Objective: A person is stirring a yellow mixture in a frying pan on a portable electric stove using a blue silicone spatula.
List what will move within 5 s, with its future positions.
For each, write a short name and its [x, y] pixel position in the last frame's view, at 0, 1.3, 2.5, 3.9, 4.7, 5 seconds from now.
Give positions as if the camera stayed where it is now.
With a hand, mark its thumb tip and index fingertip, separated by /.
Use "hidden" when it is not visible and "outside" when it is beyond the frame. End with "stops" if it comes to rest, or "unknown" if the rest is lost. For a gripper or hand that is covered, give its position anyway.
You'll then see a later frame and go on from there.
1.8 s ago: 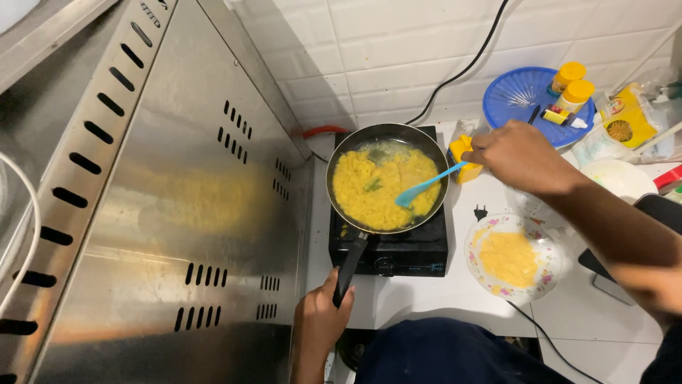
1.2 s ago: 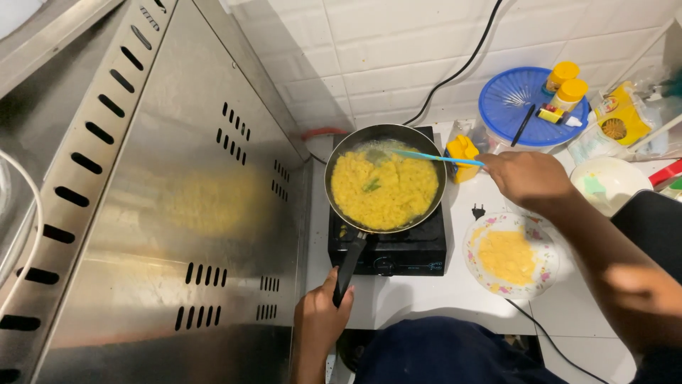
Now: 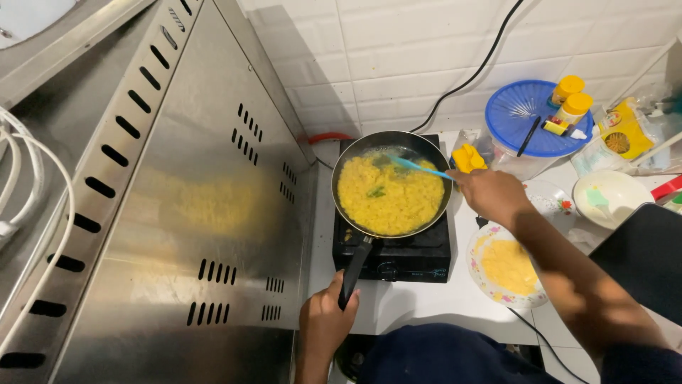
blue silicone spatula: [432, 172] [418, 169] [406, 160] [428, 145] [429, 146] [445, 164]
right hand: [462, 183]/[449, 173] [455, 168]/[439, 164] [447, 154]/[417, 158] [468, 130]/[447, 132] [458, 129]/[457, 140] [467, 150]/[468, 155]

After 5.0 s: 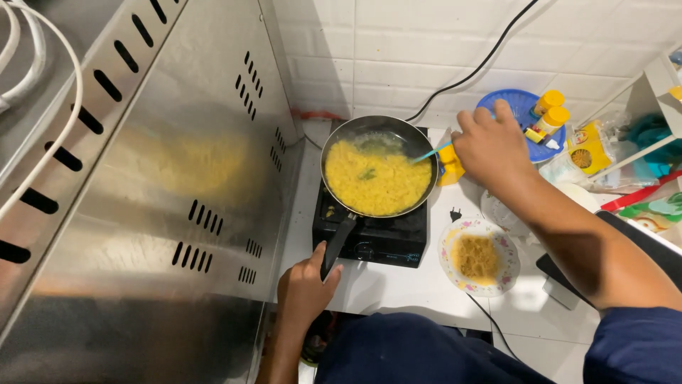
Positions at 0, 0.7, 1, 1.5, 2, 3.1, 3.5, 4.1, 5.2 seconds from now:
blue silicone spatula: [440, 148] [428, 192] [432, 191] [431, 198] [453, 184] [465, 167] stops
left hand: [339, 270]/[324, 245] [341, 274]/[319, 245] [336, 269]/[322, 247] [338, 270]/[324, 251] [325, 264]/[322, 246] [335, 249]/[349, 257] stops
right hand: [463, 137]/[462, 142] [458, 229]/[451, 209] [451, 224]/[450, 206] [449, 233]/[450, 215] [466, 223]/[464, 209] [478, 206]/[475, 191] stops

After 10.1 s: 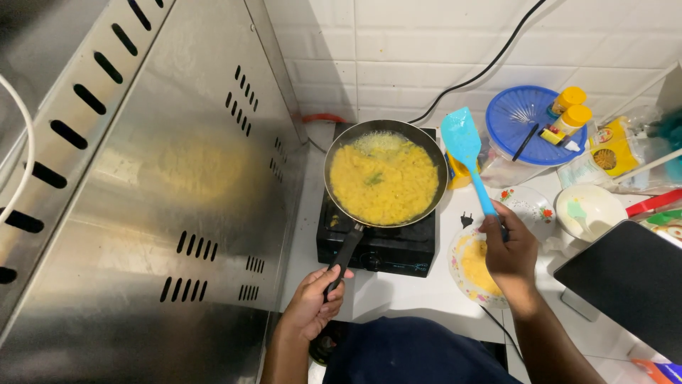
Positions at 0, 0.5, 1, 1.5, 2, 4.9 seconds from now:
blue silicone spatula: [475, 177] [474, 179] [468, 173] [418, 159] [431, 139] [465, 205]
left hand: [337, 267]/[351, 274] [338, 267]/[351, 274] [334, 268]/[351, 275] [341, 276]/[337, 269] [344, 281]/[334, 269] unknown
right hand: [491, 218]/[487, 201] [489, 218]/[486, 201] [484, 207]/[482, 188] [457, 166]/[438, 156] [462, 148]/[448, 140] [487, 242]/[479, 223]

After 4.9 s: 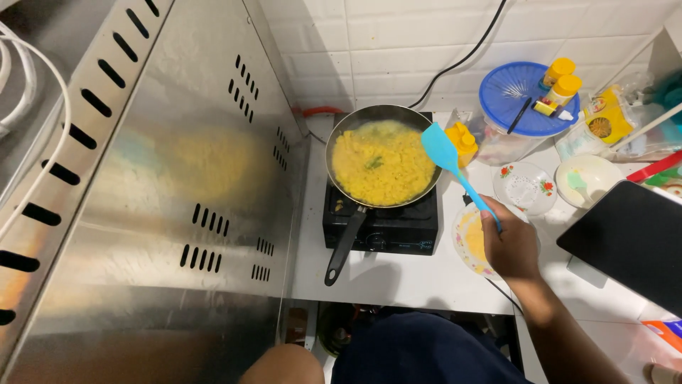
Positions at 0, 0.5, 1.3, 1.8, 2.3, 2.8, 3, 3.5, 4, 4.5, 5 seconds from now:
blue silicone spatula: [462, 179] [459, 172] [433, 177] [447, 154] [443, 190] [461, 172] [459, 156] [419, 134] [410, 145] [406, 150] [420, 134]
right hand: [486, 212]/[477, 196] [485, 205]/[475, 188] [464, 194]/[456, 181] [474, 176]/[472, 164] [472, 204]/[469, 194] [488, 190]/[484, 176] [494, 174]/[488, 163] [447, 146]/[428, 136] [442, 155]/[425, 146] [438, 160]/[425, 152] [451, 152]/[440, 140]

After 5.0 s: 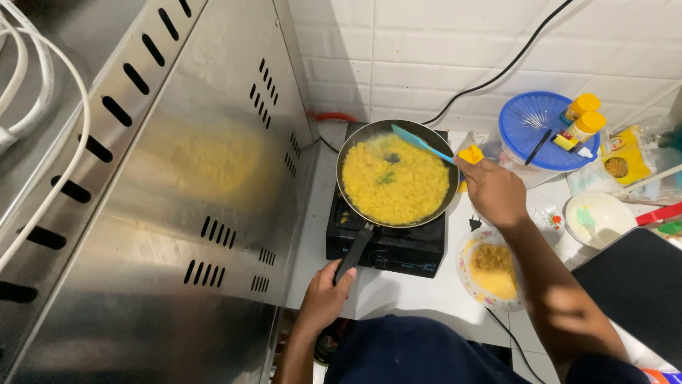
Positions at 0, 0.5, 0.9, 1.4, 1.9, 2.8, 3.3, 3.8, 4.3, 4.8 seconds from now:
blue silicone spatula: [436, 153] [428, 178] [435, 168] [433, 184] [451, 195] [457, 201] [447, 203] [439, 216] [434, 207] [446, 199]
left hand: [351, 268]/[343, 260] [351, 269]/[354, 267] [351, 267]/[350, 264] [350, 268]/[349, 263] [351, 270]/[355, 273] [351, 266]/[356, 270] [344, 264]/[356, 270] [347, 267]/[354, 277] stops
right hand: [467, 175]/[456, 161] [462, 190]/[452, 180] [470, 182]/[459, 172] [469, 204]/[459, 192] [475, 227]/[469, 210] [477, 227]/[479, 225] [470, 228]/[466, 223] [486, 225]/[470, 215] [472, 202]/[460, 206] [480, 199]/[478, 206]

